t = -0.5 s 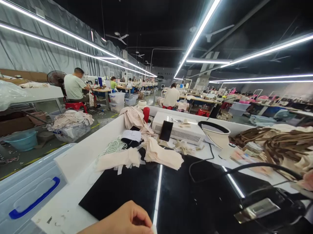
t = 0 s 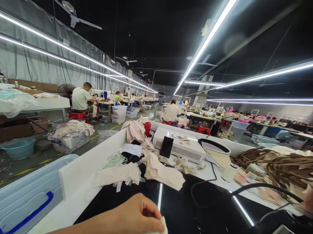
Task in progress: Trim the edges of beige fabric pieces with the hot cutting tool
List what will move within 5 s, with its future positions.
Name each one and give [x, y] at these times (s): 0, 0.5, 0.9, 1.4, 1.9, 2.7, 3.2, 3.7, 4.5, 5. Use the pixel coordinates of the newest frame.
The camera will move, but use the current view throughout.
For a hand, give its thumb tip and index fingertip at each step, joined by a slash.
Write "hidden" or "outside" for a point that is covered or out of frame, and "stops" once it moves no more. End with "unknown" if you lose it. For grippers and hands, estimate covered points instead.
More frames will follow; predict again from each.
beige fabric piece: [163, 226] [165, 179] [162, 167] [161, 170] [162, 172] stops
beige fabric piece: [116, 175] [116, 175] [116, 175] [116, 175] [116, 175] [120, 174] [120, 173] outside outside outside
left hand: [167, 233]/outside [158, 161]/[155, 164] [155, 157]/[155, 160] [154, 157]/[153, 163] [160, 170]/[160, 163] [129, 168]/[128, 163] [127, 162]/[126, 165] [165, 226]/[156, 217] outside/[172, 231] outside

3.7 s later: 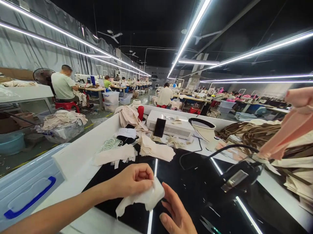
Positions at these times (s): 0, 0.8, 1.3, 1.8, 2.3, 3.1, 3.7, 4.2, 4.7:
black hot cutting tool: [237, 179] [237, 179] [237, 179] [218, 173] [198, 167] [184, 162] [180, 161] [181, 159] [185, 157]
beige fabric piece: [144, 196] [154, 209] [168, 221] [169, 229] [168, 232] outside outside outside [170, 233]
left hand: [156, 187]/[149, 183] [161, 197]/[163, 190] [167, 217]/[171, 219] [170, 222]/[174, 222] [172, 228]/[171, 227] [173, 228]/[172, 226] [172, 225]/[174, 220] [172, 226]/[174, 217] [174, 226]/[173, 213]
right hand: [159, 216]/[155, 188] [155, 224]/outside outside/[175, 230] unknown

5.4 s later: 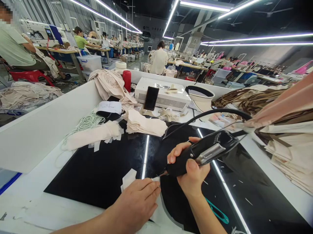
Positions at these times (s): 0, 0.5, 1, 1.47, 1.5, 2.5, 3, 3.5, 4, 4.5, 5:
black hot cutting tool: [203, 153] [203, 155] [203, 155] [206, 155] [205, 155] [203, 156] [198, 157] [229, 168] [266, 215] [258, 212] [252, 213]
beige fabric piece: [158, 211] [158, 212] [158, 211] [158, 213] [158, 212] [159, 213] [159, 213] [150, 190] [137, 179] stops
left hand: [162, 203]/[162, 188] [161, 202]/[161, 188] [160, 202]/[161, 189] [160, 203]/[161, 190] [160, 203]/[161, 190] [159, 202]/[160, 189] [159, 200]/[160, 189] [149, 185]/[152, 176] [161, 201]/[169, 202] [160, 201]/[165, 209] [160, 201]/[162, 211]
right hand: [188, 158]/[191, 141] [187, 163]/[190, 143] [186, 161]/[189, 143] [189, 161]/[192, 142] [189, 162]/[191, 143] [185, 162]/[188, 144] [178, 161]/[184, 145] [196, 174]/[208, 151] [233, 225]/[230, 183] [226, 222]/[224, 182] [226, 222]/[224, 184]

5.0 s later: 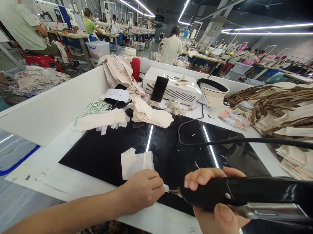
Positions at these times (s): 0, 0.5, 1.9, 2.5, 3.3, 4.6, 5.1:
black hot cutting tool: [252, 197] [253, 197] [257, 201] [255, 201] [251, 204] [250, 201] [252, 203]
left hand: [159, 184]/[160, 192] [159, 184]/[156, 194] [159, 186]/[160, 193] [159, 188]/[162, 192] [154, 189]/[155, 191] [150, 183]/[149, 189] [151, 188]/[149, 190]
right hand: [224, 202]/[226, 171] [224, 200]/[227, 170] [227, 204]/[232, 173] [226, 203]/[227, 172] [224, 210]/[226, 175] [213, 198]/[221, 172] [212, 202]/[222, 175]

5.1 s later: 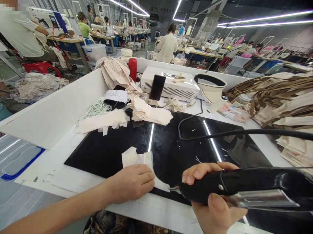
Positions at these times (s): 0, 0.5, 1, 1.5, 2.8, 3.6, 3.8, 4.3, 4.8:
black hot cutting tool: [247, 188] [244, 186] [226, 173] [228, 174] [239, 190] [243, 172] [242, 167] [218, 152] [205, 149]
beige fabric piece: [143, 162] [143, 162] [142, 161] [142, 161] [142, 161] [150, 167] [149, 168] [144, 185] [141, 184]
left hand: [154, 184]/[152, 185] [154, 189]/[156, 186] [155, 190]/[157, 185] [155, 189]/[156, 185] [154, 189]/[156, 185] [145, 175]/[150, 175] [144, 179]/[149, 182] [155, 178]/[162, 163] [149, 177]/[157, 164]
right hand: [210, 189]/[220, 165] [212, 187]/[218, 163] [197, 176]/[206, 155] [197, 172]/[208, 155] [213, 191]/[221, 166] [210, 168]/[220, 154] [211, 164]/[219, 150] [194, 152]/[204, 141] [185, 149]/[194, 140]

